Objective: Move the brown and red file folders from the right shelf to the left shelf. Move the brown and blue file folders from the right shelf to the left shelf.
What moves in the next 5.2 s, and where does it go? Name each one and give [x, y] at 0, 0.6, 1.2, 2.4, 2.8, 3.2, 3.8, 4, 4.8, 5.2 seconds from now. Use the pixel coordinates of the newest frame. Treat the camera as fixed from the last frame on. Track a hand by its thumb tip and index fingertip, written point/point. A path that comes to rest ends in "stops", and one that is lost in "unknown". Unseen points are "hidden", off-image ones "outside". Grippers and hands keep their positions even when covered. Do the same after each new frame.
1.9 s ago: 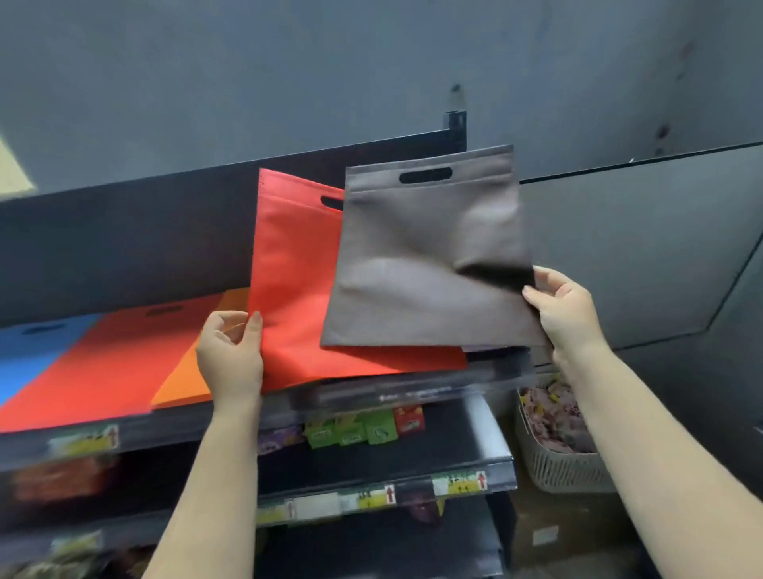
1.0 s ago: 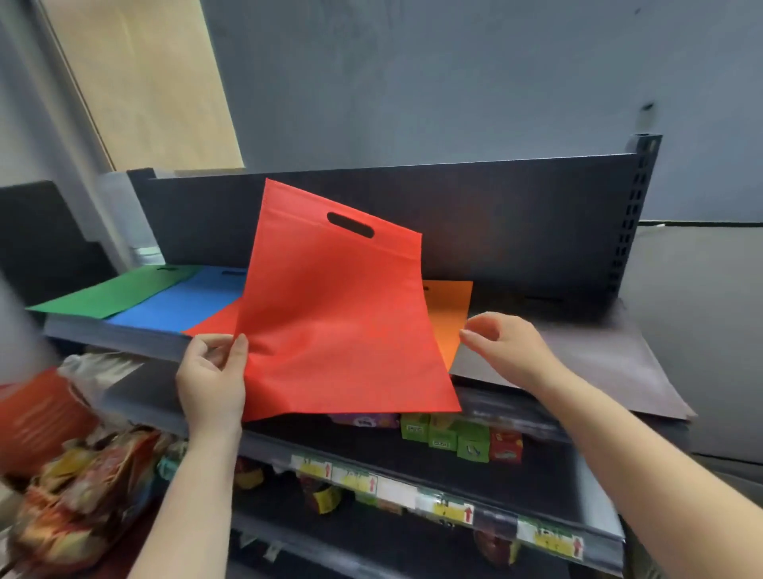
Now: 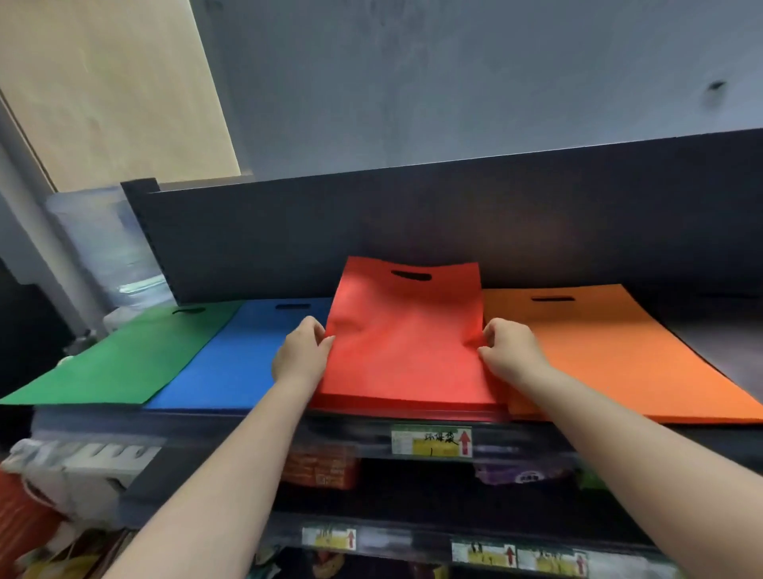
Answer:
red bag-style folder: [408, 334] [409, 359] stops
left hand: [327, 333]/[319, 338] [406, 317]/[383, 310] outside unknown
right hand: [483, 346]/[483, 337] [535, 325]/[534, 296] outside unknown

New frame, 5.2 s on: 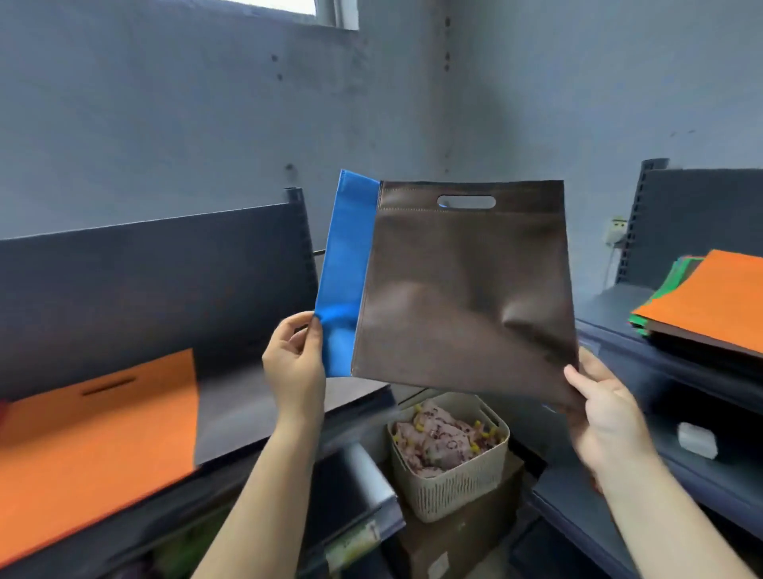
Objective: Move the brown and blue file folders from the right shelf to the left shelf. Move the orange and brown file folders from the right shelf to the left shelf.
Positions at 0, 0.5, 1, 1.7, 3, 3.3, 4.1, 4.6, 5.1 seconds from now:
brown bag-style folder: [467, 286] [277, 310] [289, 376] [289, 376] [289, 376] [289, 376] [289, 376] [289, 376] hidden
blue bag-style folder: [346, 275] [89, 386] [84, 465] outside outside stops
left hand: [313, 319]/[319, 318] outside outside outside outside outside [206, 393]/[200, 389] [375, 307]/[372, 302] [610, 305]/[603, 291]
right hand: [561, 371]/[554, 341] [351, 351]/[345, 327] [361, 364]/[350, 355] outside outside outside/[14, 426] [290, 376]/[302, 363] [413, 313]/[427, 299] [690, 315]/[708, 304]

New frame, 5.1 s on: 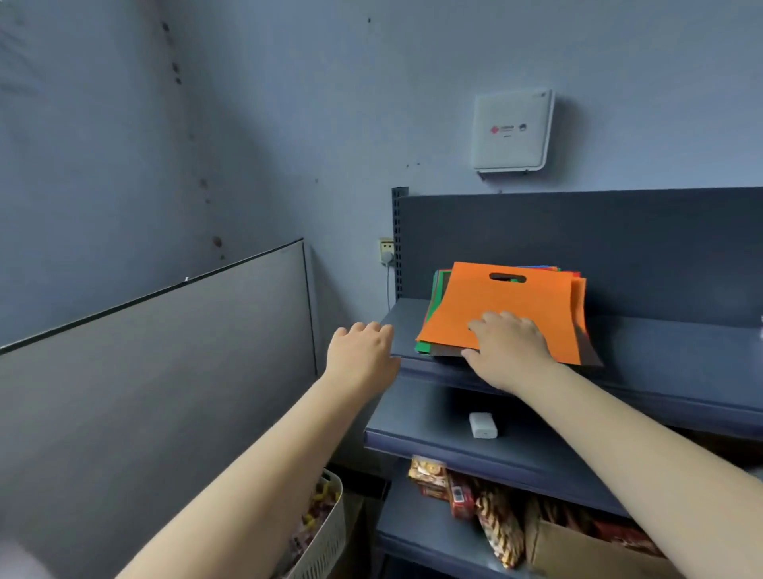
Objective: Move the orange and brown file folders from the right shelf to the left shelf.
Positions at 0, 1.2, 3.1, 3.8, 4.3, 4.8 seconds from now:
orange bag-style folder: [507, 308] [544, 307] hidden hidden hidden hidden
brown bag-style folder: hidden [463, 341] outside outside stops
left hand: [397, 348]/[387, 332] [459, 311]/[442, 307] unknown
right hand: [460, 341]/[468, 325] [610, 319]/[620, 316] unknown

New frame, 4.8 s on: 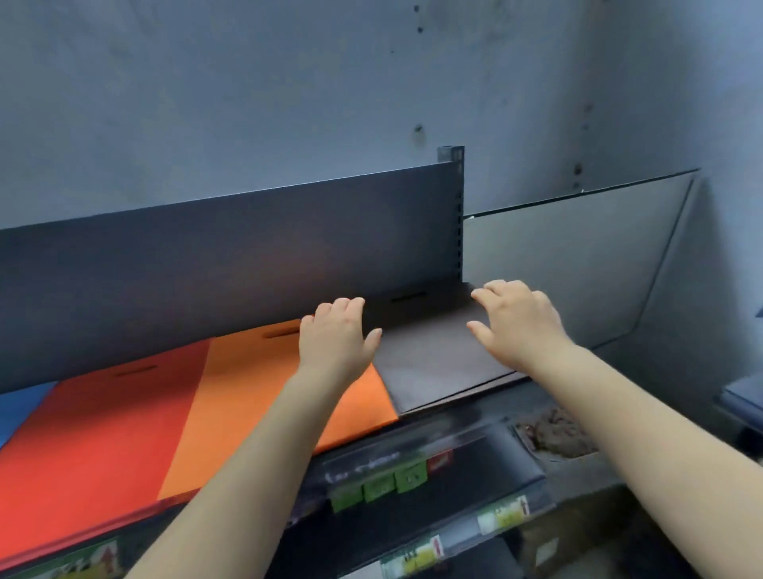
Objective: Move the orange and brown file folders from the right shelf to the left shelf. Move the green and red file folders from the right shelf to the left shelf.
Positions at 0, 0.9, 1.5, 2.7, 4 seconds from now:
green bag-style folder: outside outside outside outside [388, 346]
red bag-style folder: hidden hidden outside outside [214, 408]
left hand: [377, 321]/[359, 291] outside outside outside [171, 467]/[173, 475]
right hand: [465, 314]/[473, 290] outside outside outside [516, 396]/[516, 379]

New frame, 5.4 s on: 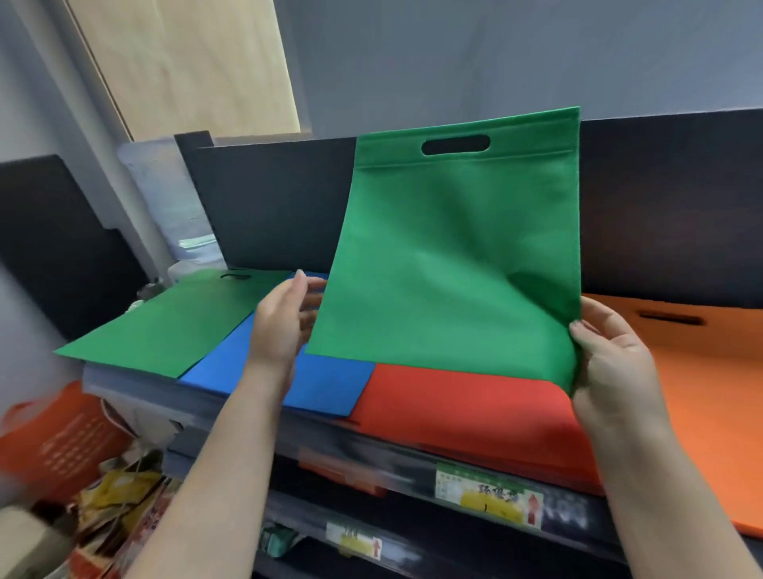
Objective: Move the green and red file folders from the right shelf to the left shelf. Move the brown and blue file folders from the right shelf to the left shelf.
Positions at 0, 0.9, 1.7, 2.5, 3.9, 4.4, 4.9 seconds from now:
green bag-style folder: [459, 253] [235, 299] [263, 301] stops
left hand: [304, 274]/[327, 285] [117, 308]/[108, 302] [141, 290]/[143, 280] [596, 319]/[593, 278] unknown
right hand: [563, 320]/[567, 297] [230, 312]/[237, 303] [237, 309]/[249, 300] outside unknown

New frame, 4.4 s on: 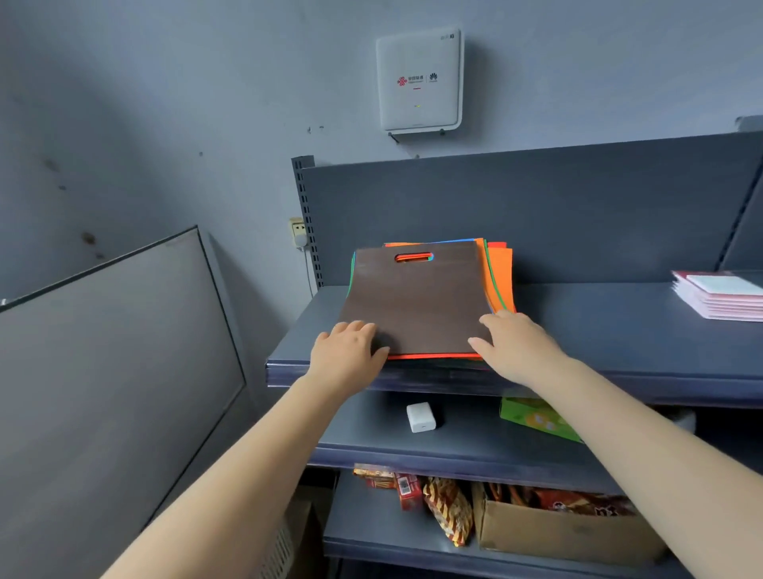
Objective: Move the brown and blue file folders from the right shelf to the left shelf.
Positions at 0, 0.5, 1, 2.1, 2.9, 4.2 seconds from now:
brown bag-style folder: [417, 301] [433, 298] [448, 288] [366, 318] outside outside
blue bag-style folder: hidden [364, 275] [366, 300] [242, 345] hidden hidden
left hand: [385, 342]/[373, 331] [401, 319]/[398, 305] [370, 308]/[354, 307] [230, 377]/[231, 383] unknown
right hand: [469, 332]/[479, 319] [481, 311]/[498, 304] [523, 295]/[522, 288] [459, 330]/[448, 322] outside outside

